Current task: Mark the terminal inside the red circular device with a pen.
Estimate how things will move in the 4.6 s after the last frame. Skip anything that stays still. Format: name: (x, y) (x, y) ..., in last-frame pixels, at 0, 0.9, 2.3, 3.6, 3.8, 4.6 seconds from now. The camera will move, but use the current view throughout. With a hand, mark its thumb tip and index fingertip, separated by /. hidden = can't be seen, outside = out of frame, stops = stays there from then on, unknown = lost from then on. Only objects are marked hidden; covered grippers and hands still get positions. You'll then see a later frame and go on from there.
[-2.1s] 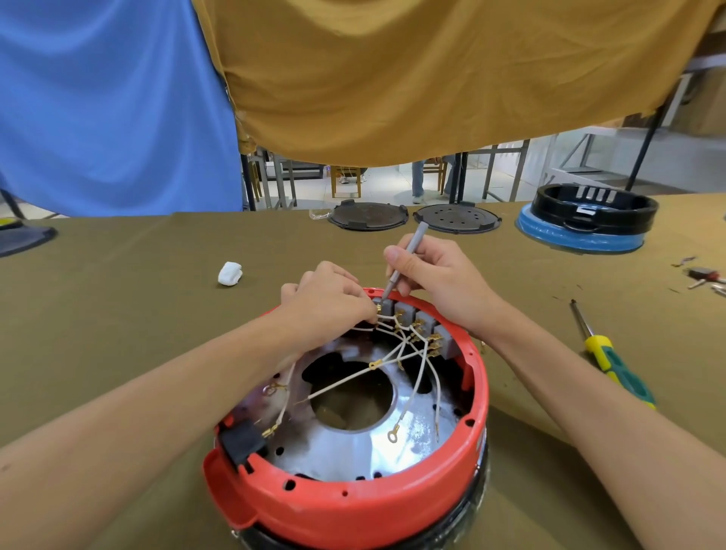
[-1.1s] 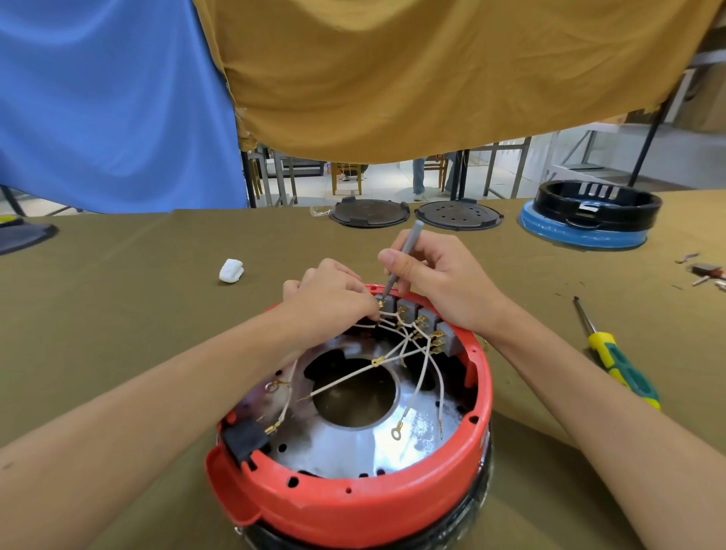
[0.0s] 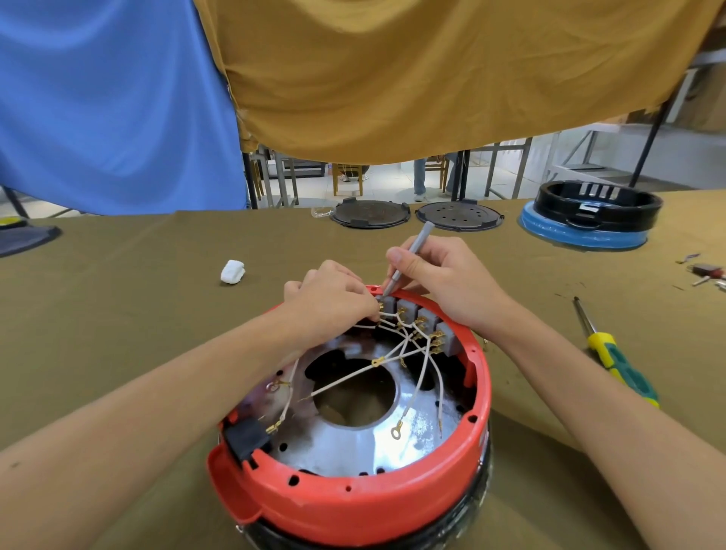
left hand: (380, 305)/(382, 317) (378, 307)/(379, 320) (374, 322)/(376, 312) (383, 321)/(382, 318) stops

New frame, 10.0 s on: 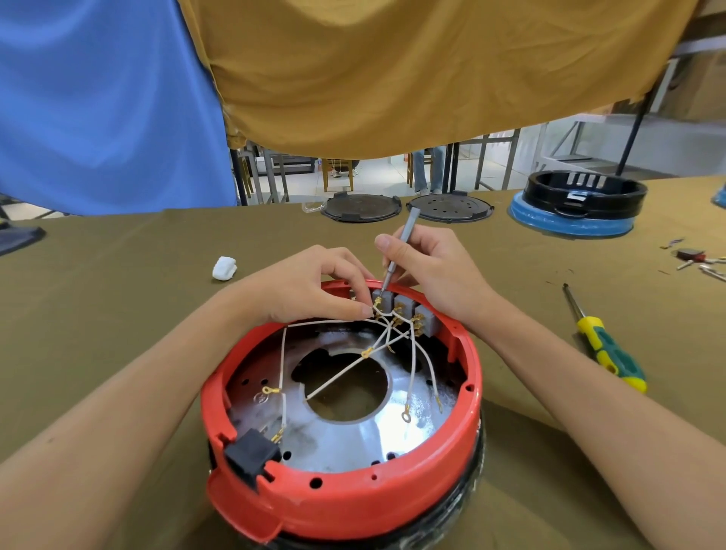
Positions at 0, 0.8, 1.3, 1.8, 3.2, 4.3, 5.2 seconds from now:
left hand: (378, 313)/(375, 311) (377, 313)/(374, 311) (375, 314)/(374, 311) (376, 314)/(373, 312) (374, 316)/(371, 314) (343, 317)/(329, 294) (362, 308)/(356, 307)
right hand: (379, 236)/(386, 264) (369, 244)/(375, 264) (379, 236)/(383, 267) (382, 233)/(385, 270) (375, 233)/(380, 272) (383, 240)/(383, 252) (366, 254)/(376, 264)

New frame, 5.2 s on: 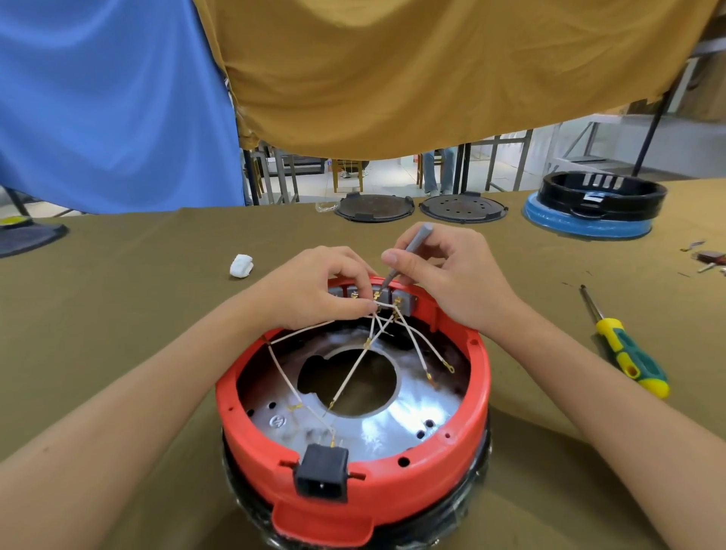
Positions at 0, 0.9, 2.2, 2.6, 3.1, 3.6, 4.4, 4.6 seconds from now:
right hand: (385, 252)/(394, 262) (379, 256)/(388, 266) (371, 254)/(382, 266) (386, 237)/(393, 254) (383, 237)/(388, 252) (388, 235)/(393, 256) (379, 242)/(387, 258) (382, 238)/(391, 257)

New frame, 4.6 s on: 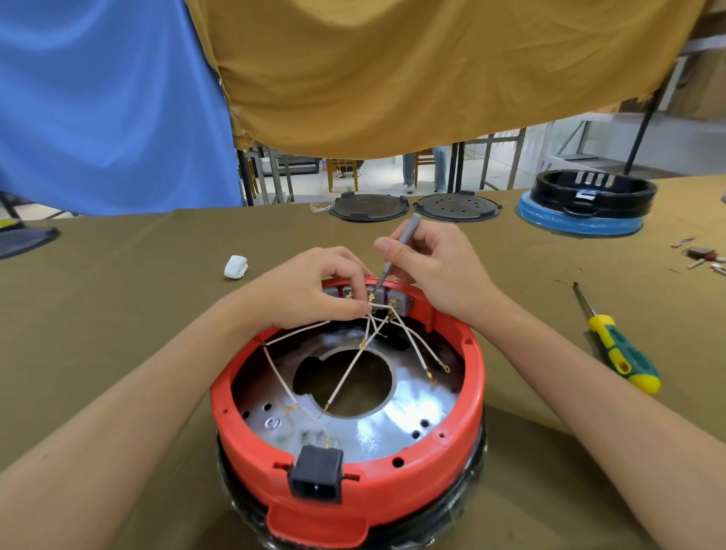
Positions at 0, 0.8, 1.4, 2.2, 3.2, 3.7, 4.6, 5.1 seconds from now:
gray marking pen: (396, 252) (391, 249) (393, 246) (384, 246) (387, 246) (389, 233) stops
red circular device with wires: (347, 400) (348, 398) (349, 392) (348, 394) (346, 394) (353, 367) stops
left hand: (371, 309)/(368, 309) (373, 310)/(368, 309) (372, 309)/(369, 308) (369, 310)/(368, 308) (369, 309)/(368, 308) (371, 289)/(369, 290) stops
right hand: (377, 237)/(385, 256) (371, 236)/(378, 252) (370, 233)/(377, 252) (364, 231)/(371, 249) (364, 230)/(374, 251) (373, 218)/(380, 242) stops

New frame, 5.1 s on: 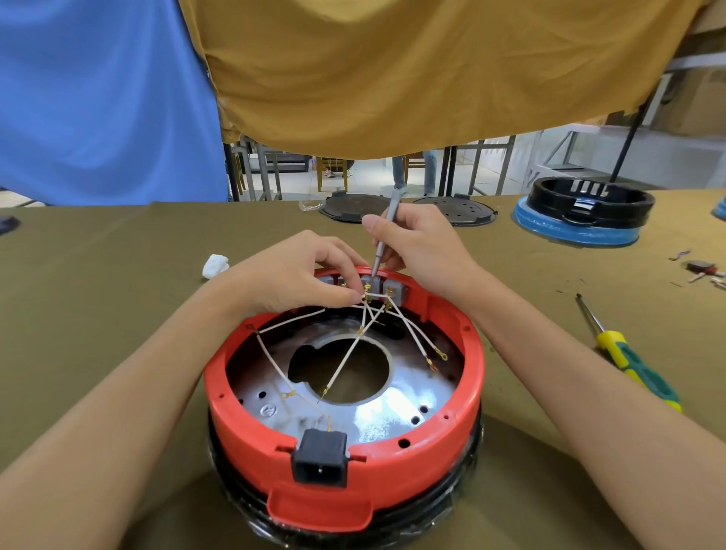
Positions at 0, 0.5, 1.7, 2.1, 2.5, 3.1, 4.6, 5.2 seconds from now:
gray marking pen: (385, 234) (390, 234) (388, 237) (390, 239) (382, 250) (386, 234) (392, 245) (398, 240)
left hand: (363, 296)/(366, 298) (364, 297)/(365, 300) (366, 299)/(364, 302) (365, 300)/(364, 302) (364, 299)/(364, 303) (365, 301)/(365, 303) (368, 302)/(365, 305) (356, 264)/(362, 261)
right hand: (366, 216)/(376, 243) (372, 213)/(379, 242) (370, 216)/(376, 245) (373, 216)/(378, 247) (360, 225)/(375, 257) (365, 219)/(374, 247) (378, 218)/(381, 251) (386, 214)/(386, 244)

